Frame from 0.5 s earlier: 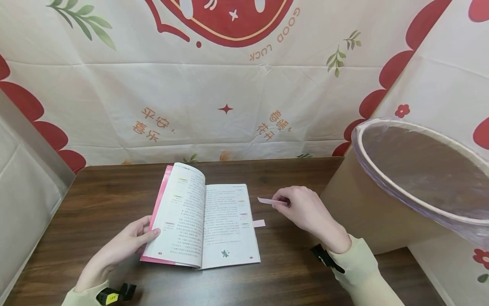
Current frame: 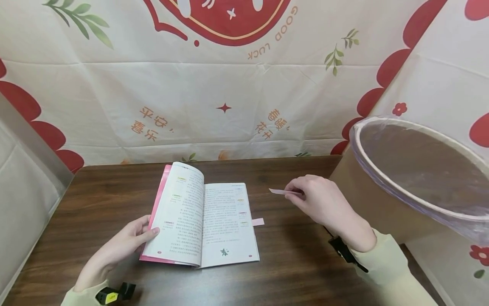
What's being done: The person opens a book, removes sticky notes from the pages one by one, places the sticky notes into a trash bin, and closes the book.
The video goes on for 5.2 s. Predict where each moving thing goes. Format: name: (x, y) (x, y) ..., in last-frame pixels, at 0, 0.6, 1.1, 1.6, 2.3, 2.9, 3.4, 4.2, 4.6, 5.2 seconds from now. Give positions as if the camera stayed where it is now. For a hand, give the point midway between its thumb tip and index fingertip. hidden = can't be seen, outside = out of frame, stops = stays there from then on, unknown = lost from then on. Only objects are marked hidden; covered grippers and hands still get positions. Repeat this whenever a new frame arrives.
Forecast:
pink sticky note strip: (283, 192) (305, 179) (329, 172) (365, 152) (405, 131) (399, 131) (390, 147) (386, 160) (390, 159) (388, 164)
right hand: (294, 196) (318, 182) (345, 177) (384, 164) (420, 135) (411, 136) (395, 153) (397, 163) stops

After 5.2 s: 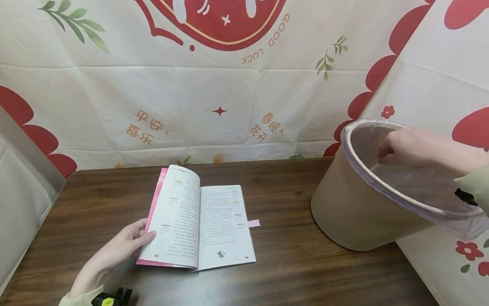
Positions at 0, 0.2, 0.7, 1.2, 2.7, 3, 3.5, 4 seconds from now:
right hand: (387, 163) (389, 163) (393, 159) (384, 127) (274, 192) (262, 200) (256, 206) (254, 213)

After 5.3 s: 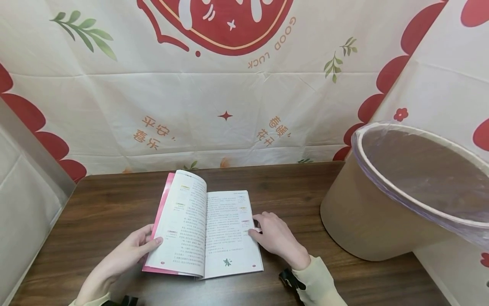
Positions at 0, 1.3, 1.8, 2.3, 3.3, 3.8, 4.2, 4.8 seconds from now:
pink-covered paperback book: (206, 229) (206, 228) (206, 229) (206, 228) (211, 227) (215, 226) stops
right hand: (259, 227) (262, 227) (261, 224) (260, 220) (250, 214) (241, 212) (233, 211) (225, 211)

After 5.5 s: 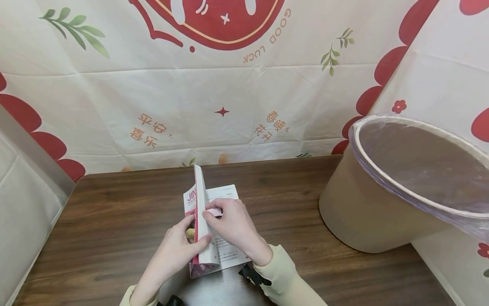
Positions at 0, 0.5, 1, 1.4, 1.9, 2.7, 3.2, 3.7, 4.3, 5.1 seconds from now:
left hand: (216, 228) (217, 226) (218, 227) (211, 226) (197, 226) (188, 221) (184, 224) (179, 223) stops
right hand: (213, 212) (218, 210) (227, 211) (242, 212) (255, 216) (265, 218) (263, 220) (262, 224) (262, 224) (257, 222)

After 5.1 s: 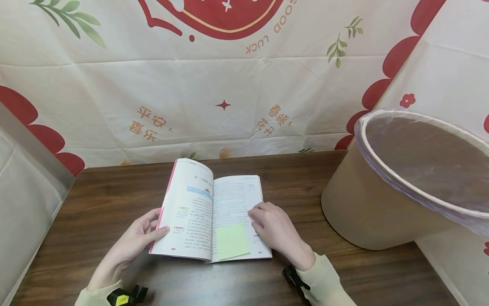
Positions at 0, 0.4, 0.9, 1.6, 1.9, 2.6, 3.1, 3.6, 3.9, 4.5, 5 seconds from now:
green square sticky note: (232, 241) (232, 241) (232, 241) (232, 241) (232, 241) (238, 240) (237, 238) (235, 232) (236, 230) (242, 226) (246, 222)
left hand: (179, 219) (181, 218) (191, 217) stops
right hand: (258, 219) (258, 226) (258, 226) (254, 249) (250, 252) (247, 252) (247, 249) (255, 242) (252, 235) (256, 225) (262, 222)

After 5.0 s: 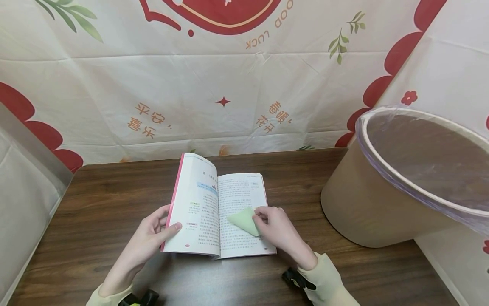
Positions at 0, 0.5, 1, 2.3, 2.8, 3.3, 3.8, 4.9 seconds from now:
green square sticky note: (244, 221) (248, 218) (249, 215) (265, 196) (273, 176) (285, 150) (321, 120) (411, 89)
right hand: (262, 220) (264, 216) (267, 213) (283, 193) (293, 173) (309, 147) (349, 118) (441, 84)

